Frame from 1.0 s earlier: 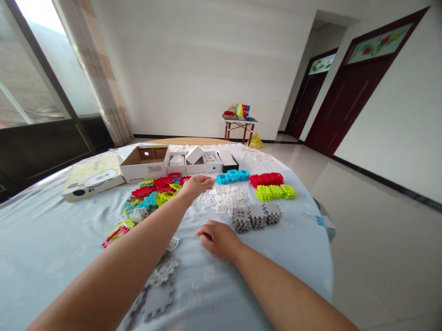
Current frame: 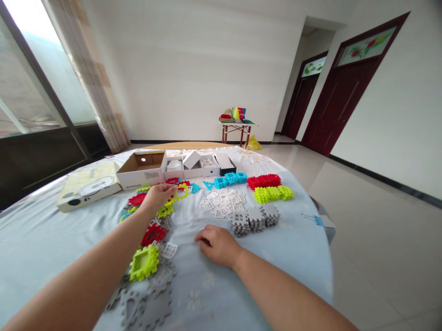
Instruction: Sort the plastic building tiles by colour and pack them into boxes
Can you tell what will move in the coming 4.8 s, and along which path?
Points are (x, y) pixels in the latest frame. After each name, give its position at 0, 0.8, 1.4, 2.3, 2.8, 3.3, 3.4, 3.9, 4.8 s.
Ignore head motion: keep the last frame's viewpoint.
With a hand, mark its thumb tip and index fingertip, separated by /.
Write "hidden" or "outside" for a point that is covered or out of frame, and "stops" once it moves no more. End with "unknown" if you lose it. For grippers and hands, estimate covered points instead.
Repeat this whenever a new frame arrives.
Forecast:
small lime frame tile: (182, 192) (190, 197) (262, 183) (261, 189) stops
blue square tile: (195, 188) (195, 188) (195, 188) (195, 188) (195, 187) (187, 186) (188, 187) (210, 180) (220, 180)
left hand: (177, 188)/(176, 190) (190, 204)/(185, 195) (264, 190)/(254, 183) (173, 193)/(171, 192) (193, 193)/(193, 192) (184, 187)/(181, 190) (186, 186)/(182, 191) (207, 177)/(205, 179) (178, 181)/(176, 184)

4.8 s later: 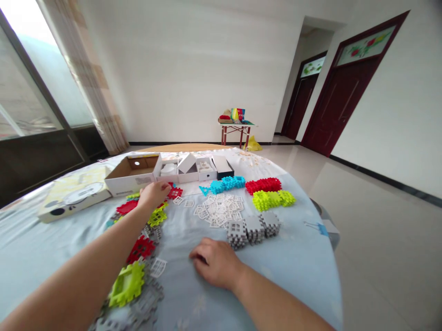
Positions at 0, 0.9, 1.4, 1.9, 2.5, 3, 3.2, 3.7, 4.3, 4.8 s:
red frame tile: (175, 193) (172, 193) (186, 207) (216, 194) (249, 181) (251, 184) stops
left hand: (172, 187)/(170, 189) (172, 198)/(174, 197) (186, 206)/(183, 202) unknown

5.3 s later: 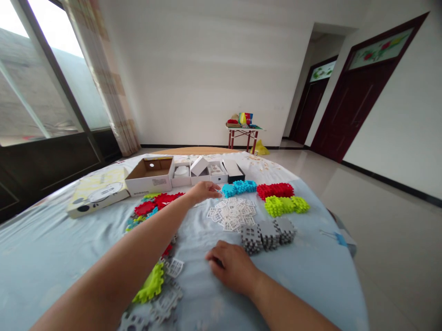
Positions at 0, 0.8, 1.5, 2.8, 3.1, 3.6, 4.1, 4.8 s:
white window insert: hidden (194, 204) (213, 189) hidden hidden hidden hidden hidden
left hand: (219, 195)/(218, 191) (195, 205)/(194, 205) (214, 188)/(214, 185) (216, 192)/(215, 188) (198, 206)/(197, 203) (190, 210)/(189, 212) (210, 200)/(210, 196) (179, 276)/(182, 265)

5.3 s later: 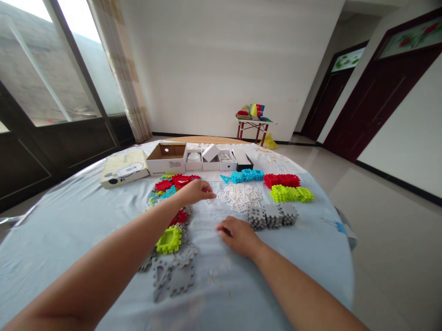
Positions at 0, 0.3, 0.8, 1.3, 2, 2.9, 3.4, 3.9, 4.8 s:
red window tile: (180, 217) (180, 217) (176, 217) (198, 192) (196, 203) (284, 170) (271, 176) (271, 176) hidden
left hand: (218, 195)/(210, 196) (216, 176)/(213, 173) (182, 211)/(181, 208) (198, 194)/(196, 193) (199, 210)/(197, 198) (289, 175)/(278, 167) (236, 158)/(232, 156) (177, 177)/(173, 176) (143, 181)/(151, 184)

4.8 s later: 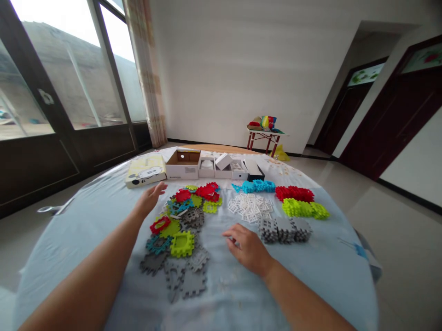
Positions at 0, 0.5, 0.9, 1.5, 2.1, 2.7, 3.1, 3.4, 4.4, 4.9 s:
solid red tile: hidden hidden hidden hidden hidden (227, 179) (227, 179) (229, 182) (239, 205) (291, 184)
lime square tile: (182, 244) (183, 236) (190, 223) (198, 208) stops
solid grey square tile: (194, 281) (179, 276) hidden hidden (205, 228) stops
grey framed square tile: (154, 260) (154, 260) (154, 260) (180, 232) (184, 230) stops
blue frame tile: (158, 245) (158, 245) (158, 245) (177, 217) (178, 217) hidden hidden hidden hidden (179, 215)
red arch-window tile: (160, 224) (160, 224) (155, 221) (163, 213) stops
left hand: (164, 183)/(169, 187) (148, 189)/(158, 194) (151, 188)/(161, 195) (160, 188)/(168, 193) (186, 206)/(184, 205) (233, 184)/(230, 183) (215, 186)/(215, 183) (210, 189)/(210, 190) (223, 203)/(221, 208) unknown
right hand: (228, 242)/(221, 238) (167, 294)/(162, 265) (185, 227)/(185, 212) (180, 239)/(178, 229) (221, 239)/(215, 235) (223, 239)/(217, 235) (220, 240)/(214, 236) (220, 240)/(215, 236) (225, 221)/(228, 203) (284, 187)/(289, 180)

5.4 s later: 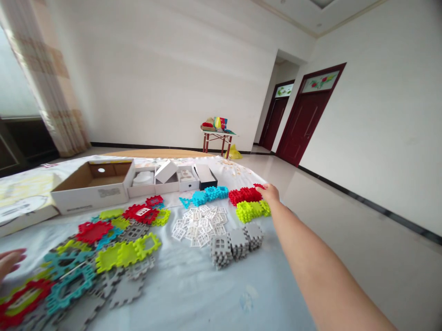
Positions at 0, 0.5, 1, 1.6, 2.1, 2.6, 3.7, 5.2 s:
red open-centre tile: (143, 213) (143, 213) (143, 213) (143, 216) (142, 228) (143, 226) (234, 197) (236, 196)
small white insert: (142, 211) (142, 211) (142, 211) (142, 214) (152, 218) hidden hidden hidden
glossy solid red tile: (131, 212) (131, 212) (131, 212) (131, 212) (131, 212) (131, 212) (131, 212) (246, 187)

